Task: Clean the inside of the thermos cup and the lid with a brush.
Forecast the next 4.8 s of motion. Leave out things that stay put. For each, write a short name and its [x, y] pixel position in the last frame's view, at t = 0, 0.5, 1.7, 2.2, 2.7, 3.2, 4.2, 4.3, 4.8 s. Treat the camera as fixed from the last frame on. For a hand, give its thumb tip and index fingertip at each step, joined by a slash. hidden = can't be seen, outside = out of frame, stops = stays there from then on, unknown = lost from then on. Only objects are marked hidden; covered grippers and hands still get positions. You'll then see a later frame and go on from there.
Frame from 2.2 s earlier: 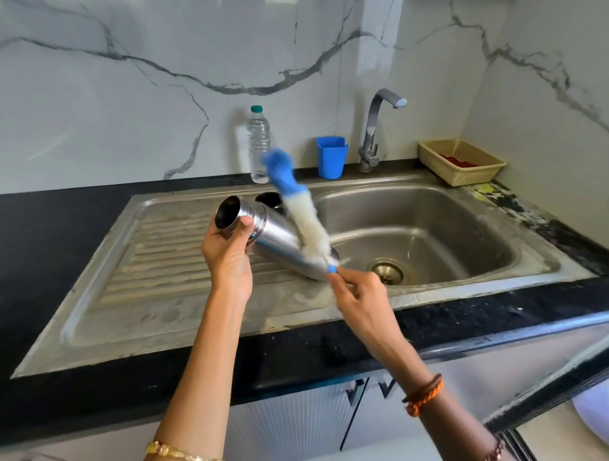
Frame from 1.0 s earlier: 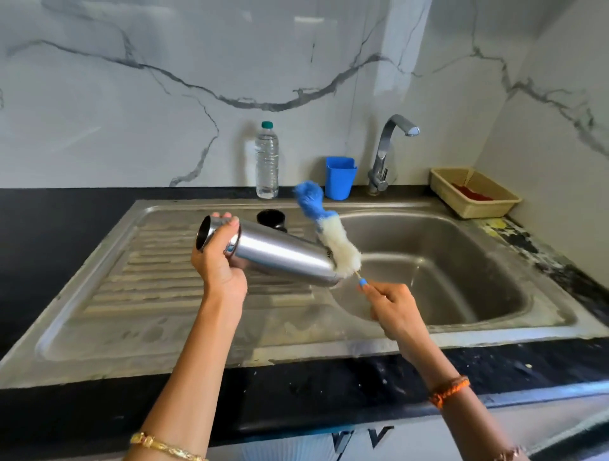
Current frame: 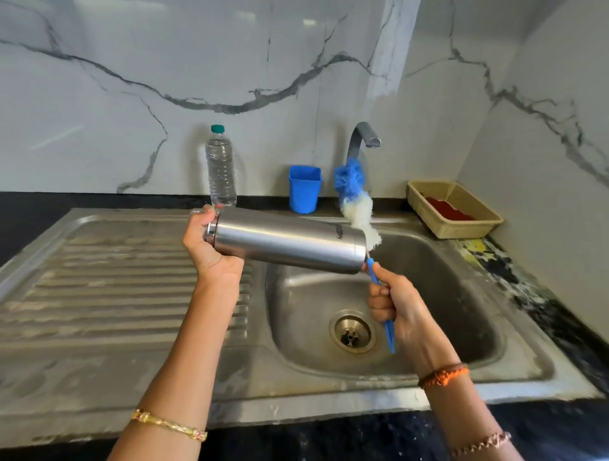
stainless steel thermos flask: [282, 240] [255, 223] [89, 220] [95, 215] stops
blue and white bottle brush: [366, 235] [337, 243] [211, 209] [227, 216] [263, 231] [290, 221] [319, 235] [317, 233] [314, 256]
black thermos stopper lid: [225, 268] [225, 268] [225, 268] [225, 268] [225, 268] [237, 237] [268, 195] [266, 192] [241, 198]
left hand: [214, 208]/[217, 213] [194, 186]/[189, 184] [97, 159]/[71, 146] [114, 164]/[44, 133] [240, 271]/[207, 246] [247, 251]/[233, 220] [266, 176]/[269, 183] [262, 173]/[265, 180] [239, 177]/[242, 184]
right hand: [372, 268]/[358, 271] [338, 274]/[326, 277] [225, 244]/[209, 242] [240, 244]/[226, 246] [275, 260]/[259, 268] [302, 258]/[286, 263] [333, 266]/[322, 281] [334, 266]/[323, 277] [335, 280]/[326, 292]

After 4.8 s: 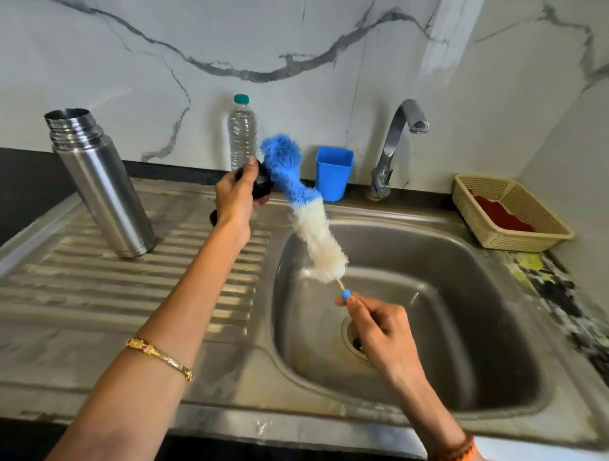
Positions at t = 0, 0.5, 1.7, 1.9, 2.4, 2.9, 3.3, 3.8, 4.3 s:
blue and white bottle brush: [327, 259] [328, 244] [334, 230] [335, 248] [338, 234] [332, 225] [331, 224] [326, 236] [331, 250]
black thermos stopper lid: [256, 181] [287, 162] [278, 172] [263, 172] [281, 172] [285, 171] [281, 171] [266, 147] [256, 166]
left hand: [253, 158]/[257, 166] [279, 146]/[284, 152] [282, 159]/[275, 153] [281, 176]/[268, 154] [280, 169]/[279, 158] [288, 169]/[283, 154] [280, 167]/[275, 152] [260, 140]/[258, 134] [257, 153]/[258, 143]
right hand: [349, 291]/[336, 305] [347, 269]/[347, 292] [351, 264]/[336, 280] [357, 284]/[338, 290] [356, 270]/[339, 273] [348, 258]/[332, 271] [346, 259]/[329, 274] [348, 270]/[329, 276] [351, 285]/[331, 291]

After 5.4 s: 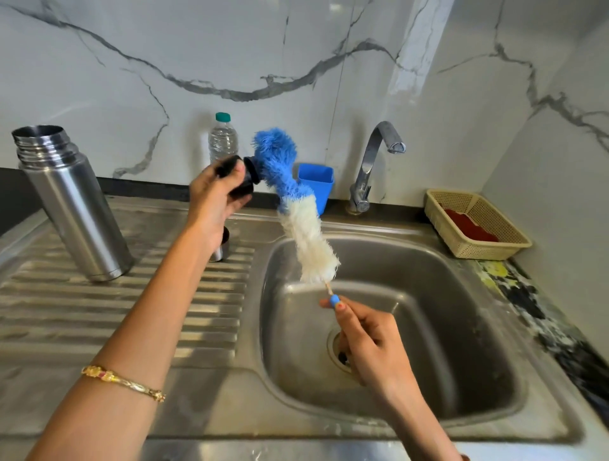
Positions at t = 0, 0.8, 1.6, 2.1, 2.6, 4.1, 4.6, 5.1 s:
blue and white bottle brush: [318, 261] [311, 267] [309, 268] [314, 257] [298, 262] [297, 276] [301, 274] [305, 250]
black thermos stopper lid: [240, 176] [238, 188] [235, 183] [251, 192] [243, 193] [232, 187] [238, 185] [243, 185]
left hand: [243, 164]/[241, 161] [245, 179]/[241, 159] [227, 167]/[229, 173] [232, 177]/[245, 184] [229, 178]/[250, 179] [213, 180]/[237, 178] [222, 176]/[227, 177] [234, 175]/[235, 174]
right hand: [337, 299]/[319, 305] [332, 303]/[316, 314] [326, 298]/[313, 321] [330, 293]/[312, 304] [318, 296]/[303, 310] [318, 306]/[298, 323] [320, 307]/[301, 322] [320, 283]/[306, 294]

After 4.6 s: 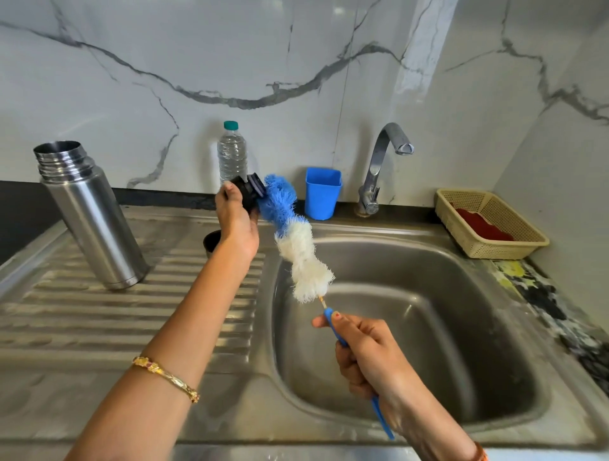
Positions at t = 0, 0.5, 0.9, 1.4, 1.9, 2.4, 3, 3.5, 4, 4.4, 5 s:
blue and white bottle brush: [311, 278] [315, 255] [319, 251] [320, 254] [320, 253] [319, 263] [332, 255] [329, 262] [333, 273] [332, 268] [311, 255]
black thermos stopper lid: [247, 192] [252, 192] [261, 199] [271, 198] [262, 199] [244, 198] [270, 205] [266, 203] [258, 204] [261, 188] [267, 212]
left hand: [231, 183]/[236, 184] [243, 182]/[244, 181] [253, 191]/[257, 194] [266, 193]/[265, 190] [264, 192]/[262, 186] [259, 209]/[246, 182] [288, 224]/[264, 189] [285, 221]/[262, 185] [271, 221]/[252, 187] [252, 185]/[254, 190] [266, 195]/[272, 203]
right hand: [332, 311]/[313, 327] [330, 288]/[317, 299] [338, 285]/[322, 295] [337, 289]/[318, 298] [341, 286]/[323, 297] [342, 299]/[323, 313] [351, 289]/[332, 301] [349, 300]/[331, 313] [354, 303]/[337, 318] [353, 306]/[333, 316] [336, 287]/[318, 294]

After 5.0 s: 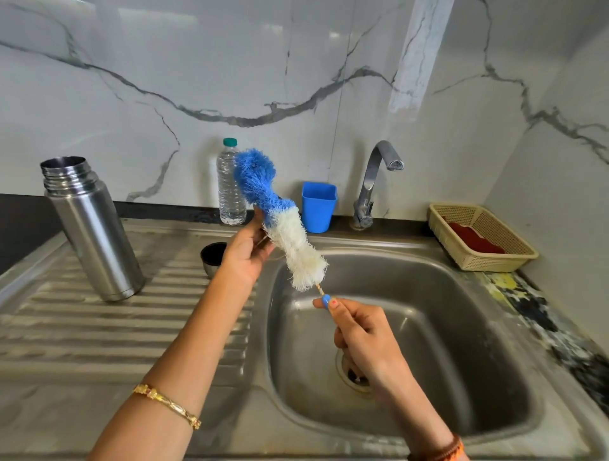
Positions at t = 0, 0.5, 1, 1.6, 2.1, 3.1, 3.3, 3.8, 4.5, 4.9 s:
blue and white bottle brush: [305, 266] [323, 262] [336, 251] [327, 254] [342, 233] [329, 225] [323, 242] [325, 254] [275, 273] [269, 278]
black thermos stopper lid: [264, 224] [281, 205] [289, 212] [282, 210] [312, 222] [292, 219] [284, 223] [284, 228] [162, 280] [162, 286]
left hand: [263, 209]/[269, 216] [258, 197]/[278, 204] [271, 208]/[293, 217] [263, 205]/[284, 211] [311, 221]/[310, 218] [288, 226]/[281, 211] [275, 229]/[276, 221] [282, 235]/[271, 216] [187, 273]/[165, 260] [186, 285]/[167, 272]
right hand: [330, 297]/[312, 304] [339, 296]/[317, 304] [350, 288]/[327, 295] [342, 286]/[321, 293] [355, 263]/[334, 268] [346, 258]/[327, 269] [341, 273]/[321, 284] [342, 289]/[320, 298] [290, 301]/[274, 309] [284, 304]/[269, 311]

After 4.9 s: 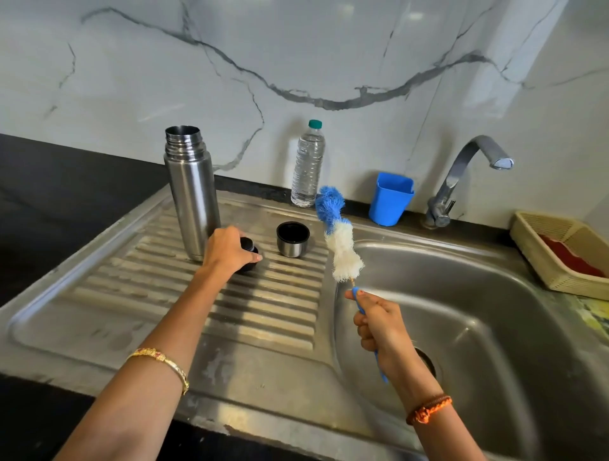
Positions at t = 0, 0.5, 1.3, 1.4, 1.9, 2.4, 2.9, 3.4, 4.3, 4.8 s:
blue and white bottle brush: [346, 263] [363, 263] [425, 265] [416, 275] [410, 278] [421, 254] [442, 256] [403, 263] [410, 268] [412, 267]
steel thermos cup with black interior: [293, 239] [293, 239] [341, 183] [340, 190] [363, 180] [353, 175] [360, 185] [339, 188] [362, 167] [371, 156]
left hand: [263, 257]/[245, 242] [309, 249]/[280, 219] [344, 185]/[338, 174] [340, 180]/[336, 179] [374, 162]/[377, 147] [356, 148]/[344, 156] [359, 156]/[349, 162] [338, 165]/[329, 171] [358, 144]/[351, 147] [371, 131]/[359, 132]
right hand: [358, 291]/[343, 295] [372, 294]/[366, 309] [445, 303]/[444, 325] [439, 309]/[464, 347] [434, 308]/[424, 329] [457, 277]/[446, 297] [482, 288]/[485, 295] [434, 296]/[452, 305] [436, 291]/[439, 328] [428, 294]/[439, 325]

